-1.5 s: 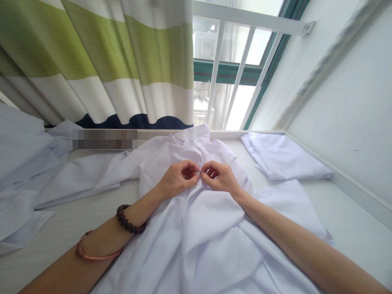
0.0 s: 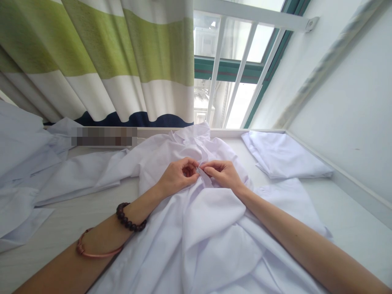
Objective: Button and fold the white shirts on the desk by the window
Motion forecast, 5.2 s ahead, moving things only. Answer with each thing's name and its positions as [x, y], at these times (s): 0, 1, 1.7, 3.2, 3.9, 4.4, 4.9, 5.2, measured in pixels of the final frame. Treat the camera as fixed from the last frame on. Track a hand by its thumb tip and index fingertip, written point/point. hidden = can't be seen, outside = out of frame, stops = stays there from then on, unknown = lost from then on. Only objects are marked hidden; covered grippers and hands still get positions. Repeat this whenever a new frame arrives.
left hand: [200, 175]/[198, 169] [201, 178]/[198, 174] [200, 175]/[197, 175] [199, 173]/[200, 175] [198, 172]/[200, 172] [201, 171]/[200, 173] [198, 176]/[193, 184] [197, 174]/[189, 184]
right hand: [204, 169]/[200, 170] [201, 173]/[202, 170] [202, 174]/[202, 170] [202, 177]/[204, 175] [202, 174]/[205, 178] [204, 175]/[208, 182] stops

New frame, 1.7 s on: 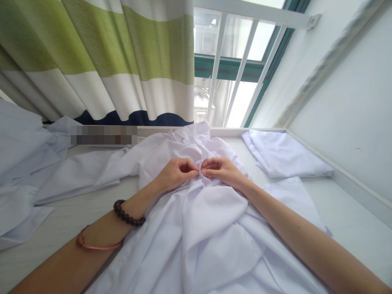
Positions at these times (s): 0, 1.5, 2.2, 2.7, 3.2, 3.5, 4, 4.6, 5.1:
left hand: [200, 174]/[197, 174] [199, 172]/[200, 174] [198, 171]/[200, 171] [201, 170]/[200, 172] [198, 175]/[193, 183] [197, 173]/[189, 183] [199, 173]/[191, 182] [199, 173]/[193, 183] [198, 180]/[194, 187]
right hand: [202, 173]/[202, 169] [202, 175]/[204, 174] [202, 173]/[205, 177] [204, 173]/[208, 181] [204, 176]/[208, 182] [203, 174]/[208, 181] [204, 173]/[208, 180] [203, 173]/[208, 181] [206, 177]/[210, 185]

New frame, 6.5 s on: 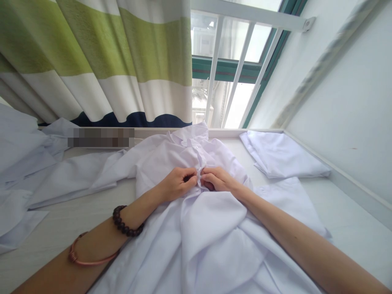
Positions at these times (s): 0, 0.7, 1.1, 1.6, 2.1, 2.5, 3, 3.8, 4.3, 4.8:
white button-up shirt: [197, 206] [197, 203] [198, 200] [199, 200] [202, 199] [202, 205] [203, 200] [205, 201] [205, 203] [208, 204]
left hand: [196, 178]/[192, 187] [193, 168]/[193, 157] [192, 168]/[191, 163] [191, 155]/[186, 159] [192, 177]/[202, 156] [201, 193]/[206, 175] [201, 174]/[200, 171] [207, 186]/[204, 186] [209, 194]/[207, 184] [209, 197]/[204, 192]
right hand: [203, 177]/[208, 186] [237, 180]/[230, 179] [256, 176]/[248, 174] [250, 182]/[248, 184] [227, 173]/[243, 173] [243, 211]/[247, 193] [230, 170]/[233, 169] [212, 181]/[214, 182] [211, 199]/[222, 191] [212, 198]/[221, 196]

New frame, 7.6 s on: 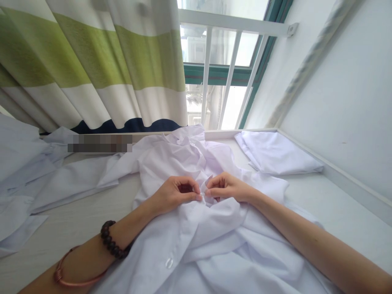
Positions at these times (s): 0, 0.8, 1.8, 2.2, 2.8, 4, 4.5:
left hand: [203, 199]/[198, 195] [203, 197]/[199, 195] [203, 198]/[201, 196] [203, 198]/[200, 198] [203, 198]/[202, 198] [201, 194]/[202, 190] [198, 189]/[199, 190]
right hand: [206, 197]/[209, 199] [208, 191]/[207, 194] [205, 194]/[209, 196] [204, 192]/[207, 194] [207, 188]/[208, 194] [207, 198]/[207, 195] [206, 195]/[207, 191]

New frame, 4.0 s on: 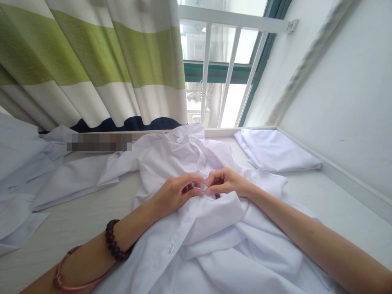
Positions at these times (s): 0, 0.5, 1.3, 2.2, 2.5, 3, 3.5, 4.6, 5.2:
left hand: [201, 191]/[202, 187] [198, 186]/[199, 187] [202, 183]/[192, 186] [201, 186]/[194, 194] [201, 183]/[195, 194] [202, 186]/[202, 187] [201, 185]/[201, 187] [201, 187]/[199, 191] [203, 186]/[196, 192]
right hand: [207, 194]/[207, 191] [206, 192]/[206, 188] [206, 186]/[204, 185] stops

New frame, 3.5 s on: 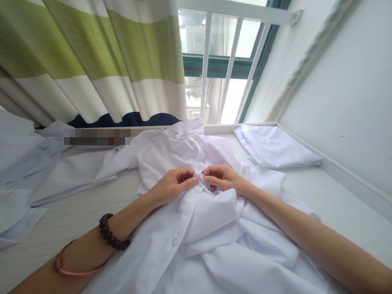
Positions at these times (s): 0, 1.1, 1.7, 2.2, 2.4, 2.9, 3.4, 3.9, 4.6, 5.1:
left hand: [200, 181]/[200, 183] [200, 182]/[198, 187] [202, 182]/[195, 187] [202, 182]/[197, 187] [202, 183]/[197, 187] [202, 185]/[193, 191] [202, 185]/[195, 191] [203, 184]/[192, 191] stops

